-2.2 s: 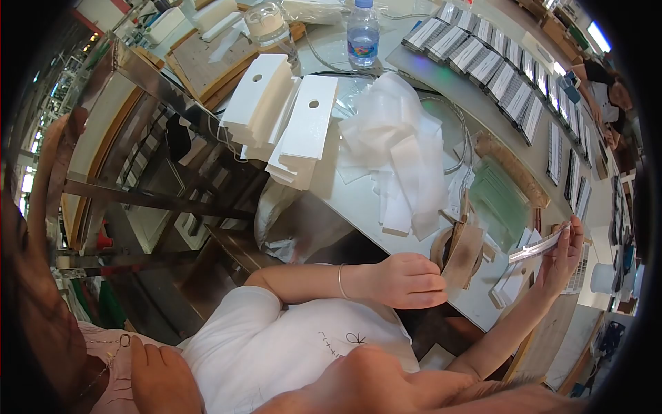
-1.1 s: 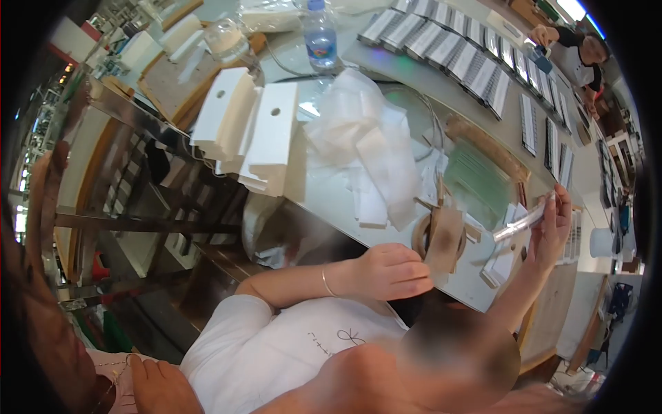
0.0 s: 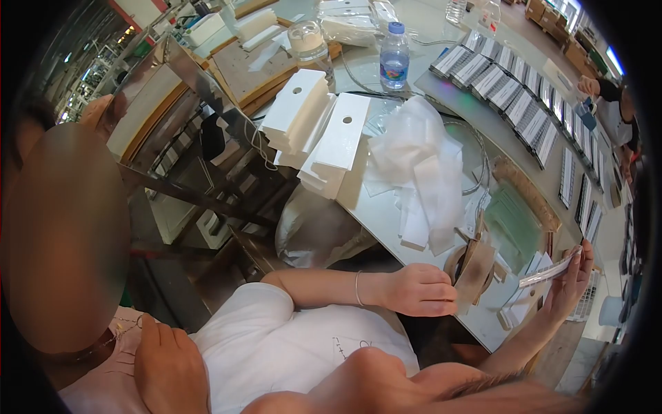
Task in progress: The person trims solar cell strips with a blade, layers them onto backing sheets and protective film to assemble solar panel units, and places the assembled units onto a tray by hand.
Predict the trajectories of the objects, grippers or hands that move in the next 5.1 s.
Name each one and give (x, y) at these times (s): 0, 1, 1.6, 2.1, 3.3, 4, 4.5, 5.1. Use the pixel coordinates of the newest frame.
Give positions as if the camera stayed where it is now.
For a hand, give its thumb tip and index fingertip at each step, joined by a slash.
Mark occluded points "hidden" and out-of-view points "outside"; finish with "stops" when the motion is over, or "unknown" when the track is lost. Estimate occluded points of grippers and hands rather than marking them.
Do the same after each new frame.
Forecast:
solar cell strip: (546, 272) (518, 282) (483, 273) (481, 272) (479, 274) (485, 235) stops
translucent film sheet: (475, 272) (475, 272) (475, 272) (475, 273) (473, 272) (481, 234) stops
left hand: (449, 307)/(453, 306) (444, 305)/(452, 306) (444, 305)/(453, 304) (449, 303)/(456, 303) (448, 298)/(459, 300) (448, 198)/(453, 202) (445, 203)/(456, 200) (443, 203)/(453, 198)
right hand: (577, 257)/(583, 242) (543, 254)/(553, 234) (492, 248)/(504, 230) (491, 250)/(505, 233) (502, 257)/(504, 246) (511, 259)/(512, 251) stops

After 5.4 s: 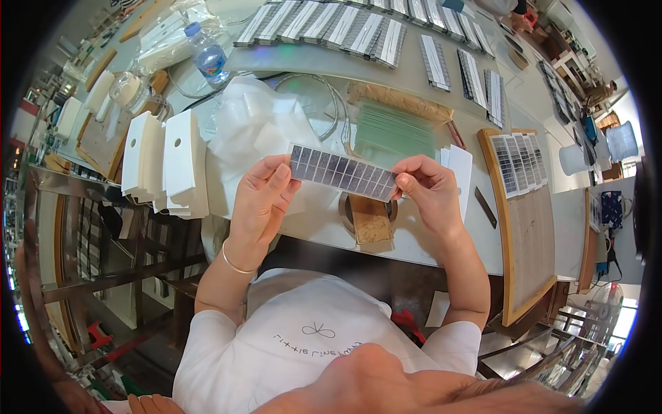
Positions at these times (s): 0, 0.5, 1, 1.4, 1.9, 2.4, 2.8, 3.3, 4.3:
solar cell strip: (342, 173) (343, 172) (341, 174) (349, 188) (383, 210) (376, 210) stops
translucent film sheet: (342, 173) (343, 172) (342, 173) (351, 187) (376, 208) (369, 209) (371, 214) (369, 212) hidden
left hand: (281, 169)/(290, 157) (278, 164)/(289, 157) (278, 169)/(286, 161) (290, 206)/(291, 200) (359, 257)/(369, 260) (354, 253)/(362, 256) (355, 256)/(359, 262) (357, 254)/(362, 255) (337, 250)/(341, 257)
right hand: (396, 176)/(391, 172) (397, 174)/(392, 172) (395, 178)/(394, 175) (395, 179)/(394, 172) (407, 169)/(396, 147) (397, 170)/(393, 156) (394, 177)/(391, 161) (439, 169)/(447, 154) (480, 175)/(486, 157)

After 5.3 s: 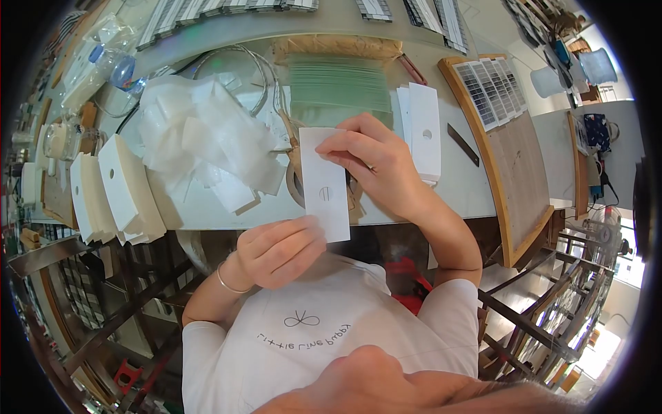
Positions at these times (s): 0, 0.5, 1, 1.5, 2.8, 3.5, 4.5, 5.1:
solar cell strip: hidden hidden (297, 160) (298, 165) (521, 82) (514, 82) stops
white backing sheet with hole: (325, 185) (323, 185) (291, 164) (279, 172) (533, 86) hidden hidden hidden
translucent film sheet: hidden hidden hidden hidden hidden hidden (200, 176) (173, 185)
left hand: (315, 241)/(318, 241) (317, 239)/(321, 240) (235, 182)/(239, 165) (237, 184)/(237, 177) (257, 195)/(261, 171) (264, 192)/(266, 181) (173, 168)/(182, 157) (198, 181)/(186, 163)
right hand: (336, 157)/(325, 149) (344, 154)/(326, 148) (351, 151)/(360, 117) (352, 152)/(362, 127) (532, 96)/(532, 89) (380, 95)/(371, 71) (323, 170)/(314, 140) (203, 199)/(202, 169)

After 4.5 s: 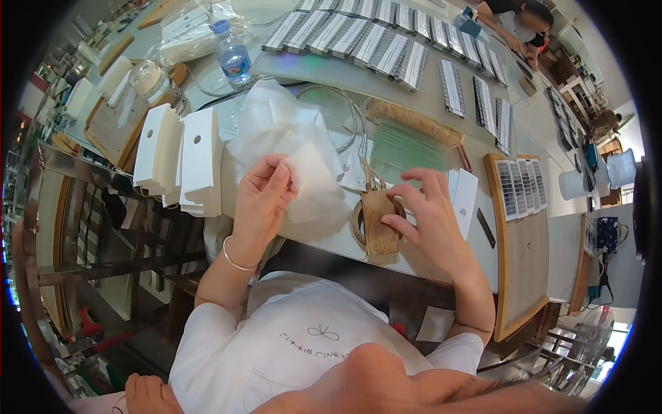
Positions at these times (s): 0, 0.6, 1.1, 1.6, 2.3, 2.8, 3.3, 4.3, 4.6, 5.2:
translucent film sheet: (313, 181) (311, 178) (341, 104) (396, 232) (391, 222) (389, 221) (397, 221) (397, 221) (395, 221) (391, 220)
solar cell strip: (452, 88) (452, 88) (452, 88) (452, 88) (452, 88) (452, 88) (452, 88) (389, 224) stops
left hand: (280, 165)/(290, 160) (309, 184)/(301, 167) (312, 184)/(311, 180) (354, 242)/(342, 222) (364, 263)/(378, 259) (361, 265)/(376, 263) (365, 271)/(375, 265) (366, 266)/(377, 267) stops
right hand: (390, 214)/(394, 190) (311, 199)/(323, 177) (352, 85)/(357, 76) (400, 217)/(398, 197) (404, 188)/(407, 184) (402, 190)/(407, 181) (450, 75)/(455, 56) (395, 200)/(399, 180) (397, 204)/(401, 181) (402, 205)/(402, 189)

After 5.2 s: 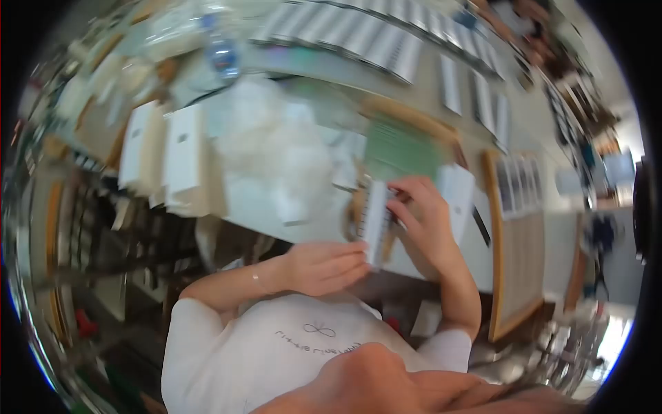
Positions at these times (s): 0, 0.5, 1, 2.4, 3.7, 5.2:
solar cell strip: (375, 223) (375, 223) (375, 223) (381, 224) hidden (350, 200)
white backing sheet with hole: (459, 201) (459, 201) (459, 201) (458, 203) (373, 224) (350, 199)
left hand: (357, 267)/(364, 266) (360, 265)/(369, 264) (357, 263)/(368, 262) (352, 251)/(358, 258) (354, 264)/(360, 261) (300, 200)/(298, 195)
right hand: (394, 204)/(394, 187) (393, 203)/(394, 185) (419, 190)/(425, 172) (486, 193)/(487, 179) (389, 202)/(389, 195) (397, 200)/(407, 182)

